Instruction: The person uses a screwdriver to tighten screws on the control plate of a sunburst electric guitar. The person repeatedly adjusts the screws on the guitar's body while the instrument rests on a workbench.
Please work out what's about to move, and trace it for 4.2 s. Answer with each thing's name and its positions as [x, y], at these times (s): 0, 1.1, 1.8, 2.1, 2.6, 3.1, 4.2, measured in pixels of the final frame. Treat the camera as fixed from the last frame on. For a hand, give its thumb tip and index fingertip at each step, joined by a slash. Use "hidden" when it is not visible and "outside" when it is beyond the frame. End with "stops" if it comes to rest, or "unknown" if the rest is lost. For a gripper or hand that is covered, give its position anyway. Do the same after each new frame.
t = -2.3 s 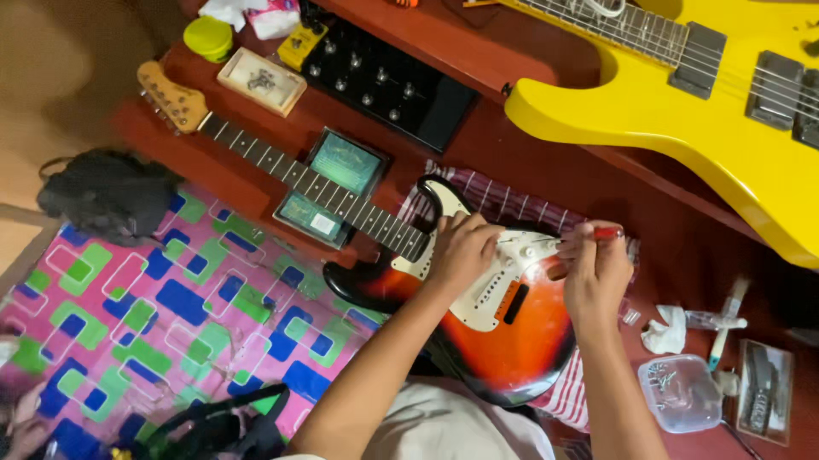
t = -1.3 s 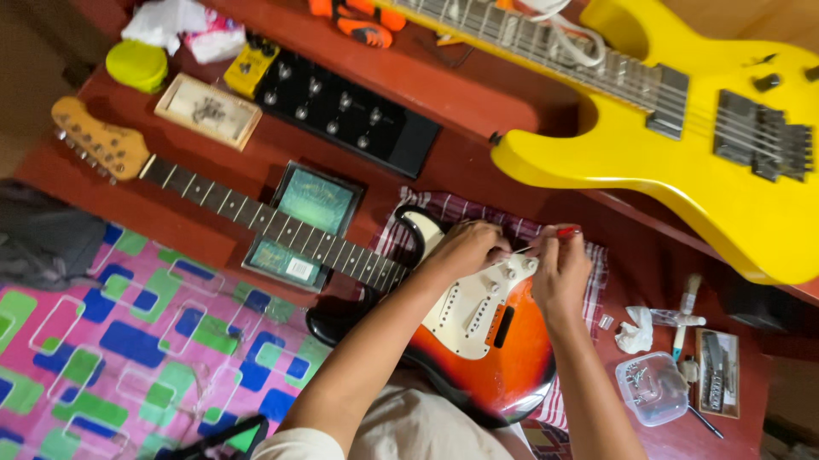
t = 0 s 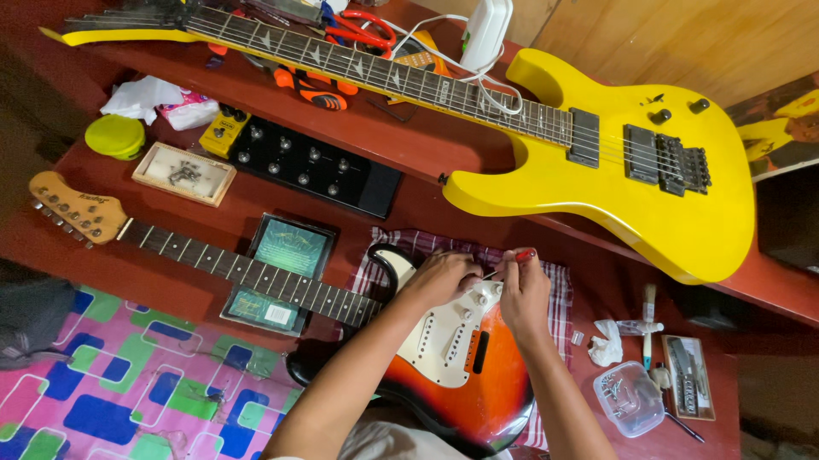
left hand: [474, 282]/[471, 286] [475, 281]/[470, 284] [475, 280]/[469, 284] [473, 281]/[472, 284] [472, 268]/[483, 267] [523, 262]/[535, 254] [525, 277]/[543, 249]
right hand: [518, 255]/[505, 262] [516, 254]/[505, 263] [520, 254]/[509, 262] [519, 252]/[506, 261] [510, 261]/[497, 265] [505, 260]/[513, 254] [505, 271]/[510, 269]

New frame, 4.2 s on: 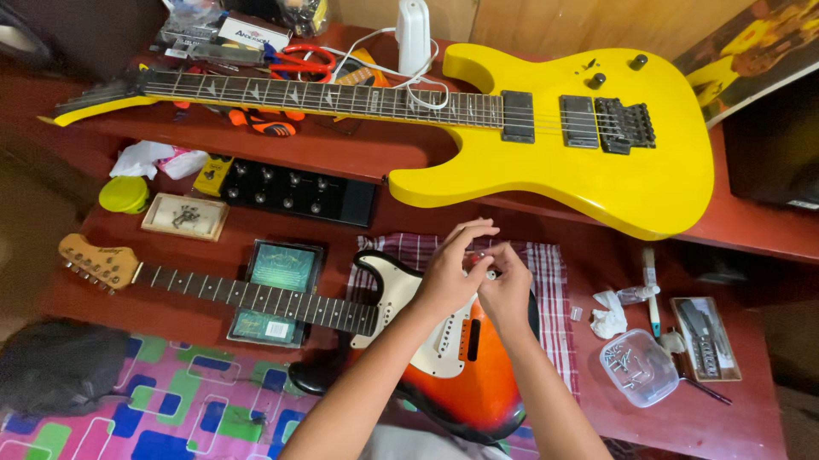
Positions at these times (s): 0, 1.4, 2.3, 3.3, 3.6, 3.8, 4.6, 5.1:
left hand: [488, 261]/[498, 232] [470, 260]/[482, 245] [489, 259]/[496, 250] [489, 262]/[493, 242] [483, 258]/[480, 244] [487, 263]/[488, 245] [449, 279]/[457, 275] [456, 276]/[457, 277]
right hand: [475, 259]/[479, 257] [470, 261]/[480, 237] [478, 259]/[492, 242] [471, 259]/[482, 248] [469, 258]/[476, 243] [476, 261]/[483, 249] [487, 267]/[485, 260] [486, 267]/[484, 260]

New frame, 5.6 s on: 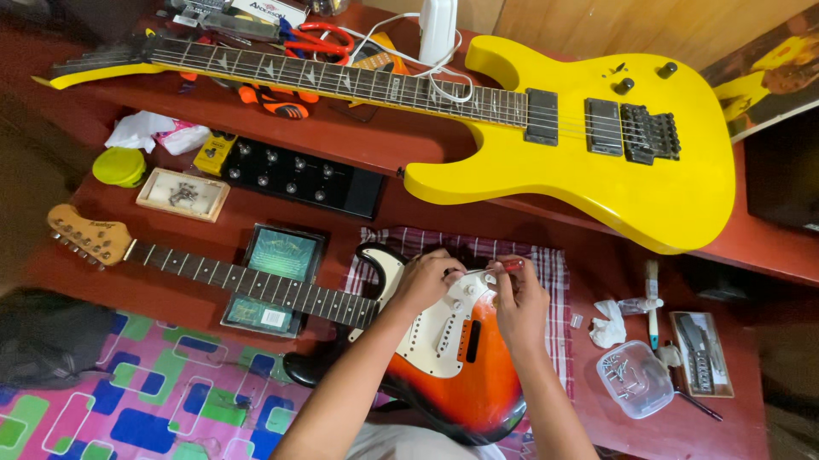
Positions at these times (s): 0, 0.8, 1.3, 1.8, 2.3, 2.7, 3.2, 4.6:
red-handled screwdriver: [504, 267] [499, 268] [499, 267] [488, 257] [481, 252] [482, 257] [500, 263] [501, 303]
left hand: [461, 274]/[463, 273] [461, 274]/[464, 271] [456, 262]/[467, 257] [495, 263]/[500, 256] [486, 257]/[495, 243] [482, 266]/[491, 248] [457, 272]/[465, 275] [478, 291]/[477, 298]
right hand: [500, 268]/[498, 261] [495, 270]/[493, 261] [490, 271]/[490, 259] [478, 269]/[488, 258] [476, 260]/[487, 251] [477, 261]/[480, 252] [487, 272]/[487, 266] [484, 299]/[489, 312]

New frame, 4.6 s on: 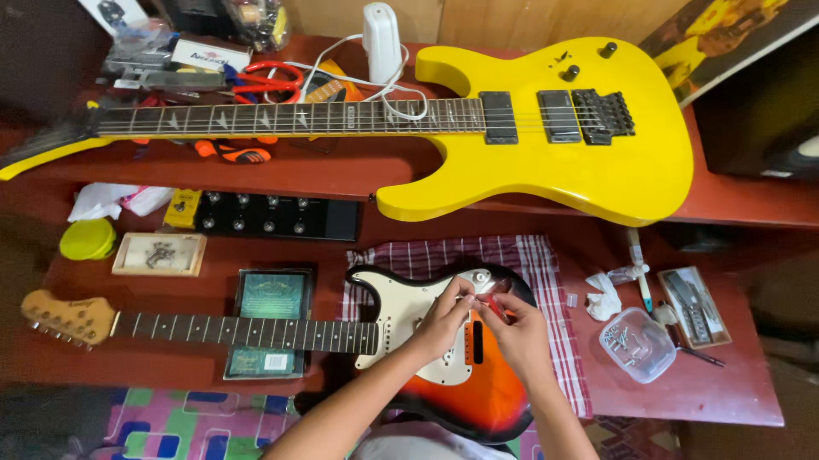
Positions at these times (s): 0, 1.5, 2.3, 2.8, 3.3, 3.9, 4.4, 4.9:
red-handled screwdriver: [494, 305] [702, 370] [497, 294] [452, 276] [446, 268] [445, 264] [445, 262] [435, 271]
left hand: [470, 297]/[471, 303] [645, 340]/[638, 343] [411, 316]/[411, 312] [422, 294]/[425, 289] stops
right hand: [476, 305]/[484, 316] [695, 369]/[688, 376] [486, 290]/[479, 298] [443, 270]/[442, 285] [438, 261]/[439, 284] [434, 257]/[438, 282] [434, 253]/[436, 278] [425, 272]/[434, 290]

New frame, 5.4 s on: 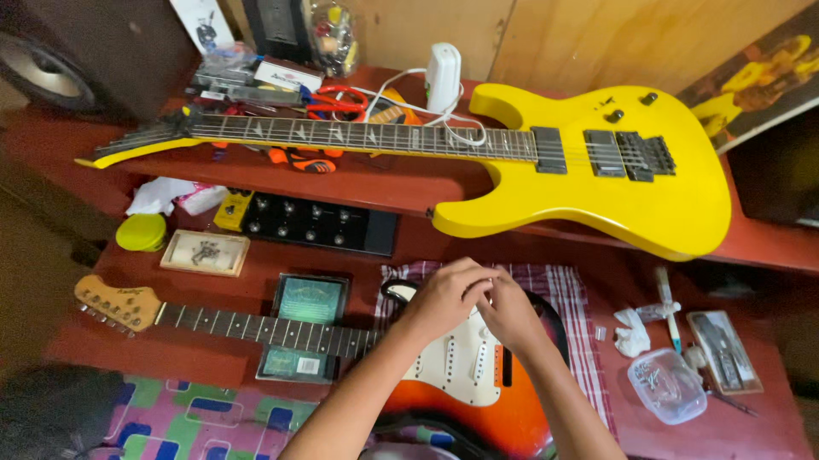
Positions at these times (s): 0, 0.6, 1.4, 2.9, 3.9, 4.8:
red-handled screwdriver: [490, 281] [468, 284] [477, 283] [479, 285] stops
left hand: [490, 283]/[498, 275] [487, 287]/[472, 277] [490, 284]/[479, 277] [485, 295]/[489, 282] stops

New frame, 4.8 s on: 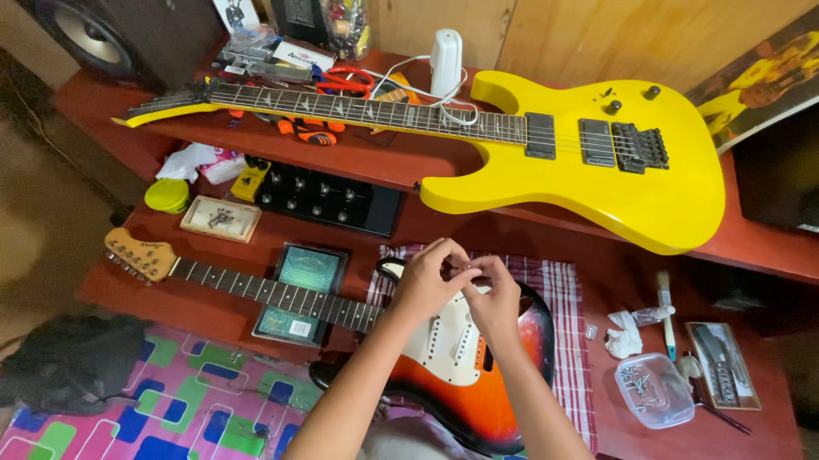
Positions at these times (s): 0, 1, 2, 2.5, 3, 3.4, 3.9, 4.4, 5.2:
red-handled screwdriver: [462, 271] [467, 261] [457, 258] [454, 259] [442, 256] stops
left hand: [472, 274]/[469, 262] [467, 265]/[476, 254] [461, 264]/[465, 248] [456, 266]/[459, 249] [447, 262]/[448, 246] [445, 263]/[448, 248] [446, 265]/[443, 255] [441, 261]/[446, 250] [446, 258]/[447, 246]
right hand: [462, 275]/[468, 263] [464, 272]/[470, 253] [454, 270]/[465, 250] [453, 276]/[462, 255] [446, 272]/[451, 256] [444, 270]/[446, 257] [440, 269]/[445, 260] [448, 279]/[447, 270] [442, 277]/[443, 258]

